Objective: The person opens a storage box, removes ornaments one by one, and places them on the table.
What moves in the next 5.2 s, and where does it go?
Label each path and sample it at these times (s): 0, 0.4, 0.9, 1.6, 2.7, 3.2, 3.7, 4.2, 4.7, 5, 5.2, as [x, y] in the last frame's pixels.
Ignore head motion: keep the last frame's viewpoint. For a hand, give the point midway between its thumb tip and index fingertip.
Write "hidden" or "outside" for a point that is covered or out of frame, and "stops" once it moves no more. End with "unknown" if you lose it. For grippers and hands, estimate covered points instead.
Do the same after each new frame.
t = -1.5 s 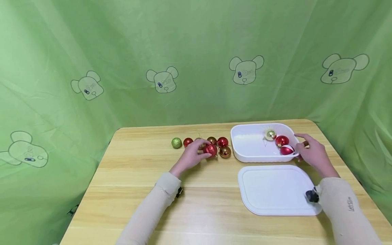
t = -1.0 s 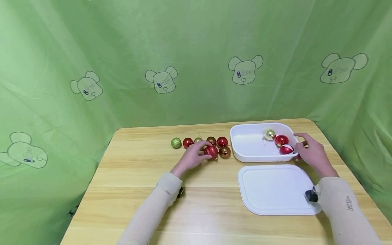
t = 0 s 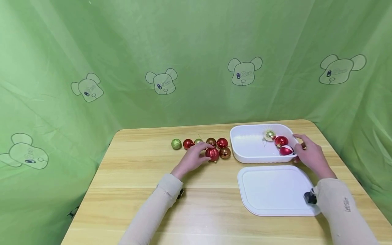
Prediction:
red and white ornament: [286, 150] [286, 150] [286, 150] [286, 150] [286, 152] [279, 149] [277, 144] [274, 140] [262, 137] [255, 136] [249, 137]
left hand: [221, 152] [222, 150] [245, 147] [287, 150] [298, 150] [291, 151] [292, 145] [287, 138] [275, 136] [268, 135] [261, 136]

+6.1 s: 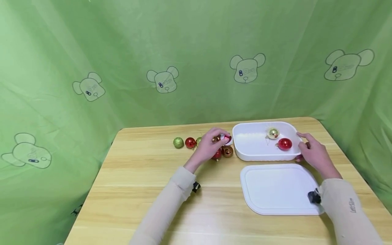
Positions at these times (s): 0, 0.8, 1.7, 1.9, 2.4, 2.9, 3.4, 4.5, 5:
red and white ornament: [225, 139] [207, 145] [200, 148] [199, 148] [200, 151] [202, 154] stops
left hand: [238, 138] [219, 144] [212, 147] [211, 147] [213, 149] [214, 151] [213, 150] [261, 141] [286, 143]

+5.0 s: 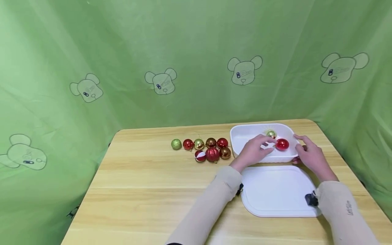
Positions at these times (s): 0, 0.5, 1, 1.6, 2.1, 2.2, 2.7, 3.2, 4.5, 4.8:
shiny red ornament: [282, 144] [282, 144] [282, 144] [282, 145] [285, 148] [285, 149] [279, 147] [277, 145] [263, 142] [259, 145]
left hand: [283, 144] [291, 146] [291, 147] [292, 146] [294, 147] [295, 148] [292, 151] [290, 148] [279, 143] [274, 146]

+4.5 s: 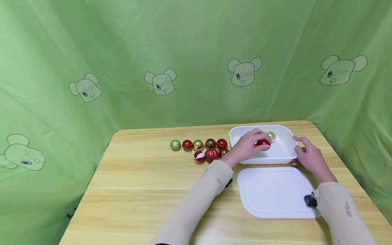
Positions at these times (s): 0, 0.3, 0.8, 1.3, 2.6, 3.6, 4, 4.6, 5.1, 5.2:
shiny red ornament: [263, 144] [258, 146] [245, 147] [223, 145] [186, 151] [186, 156] stops
left hand: [278, 144] [273, 147] [260, 147] [238, 145] [200, 151] [200, 155] [199, 156] [199, 156] [200, 149] [201, 147]

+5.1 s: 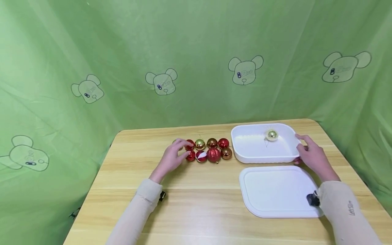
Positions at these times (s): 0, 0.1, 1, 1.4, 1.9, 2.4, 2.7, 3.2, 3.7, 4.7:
shiny gold ornament: [272, 135] [272, 135] [272, 135] [272, 135] [272, 135] [274, 136] [274, 138] [273, 141] [270, 143] [262, 138]
left hand: [201, 149] [203, 147] [251, 137] [273, 137] [288, 139] [286, 140] [287, 140] [285, 143] [283, 143] [276, 139]

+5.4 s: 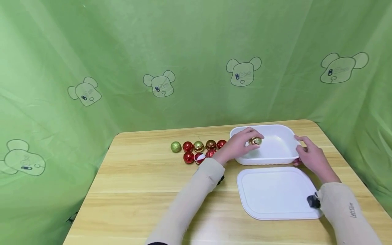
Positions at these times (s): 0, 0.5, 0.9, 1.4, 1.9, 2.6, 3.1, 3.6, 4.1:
shiny gold ornament: [256, 141] [244, 141] [233, 142] [217, 145] [203, 146] [188, 149] [183, 152] [178, 154] [177, 156]
left hand: [270, 141] [257, 142] [246, 144] [230, 146] [217, 147] [203, 149] [197, 151] [193, 153] [191, 155]

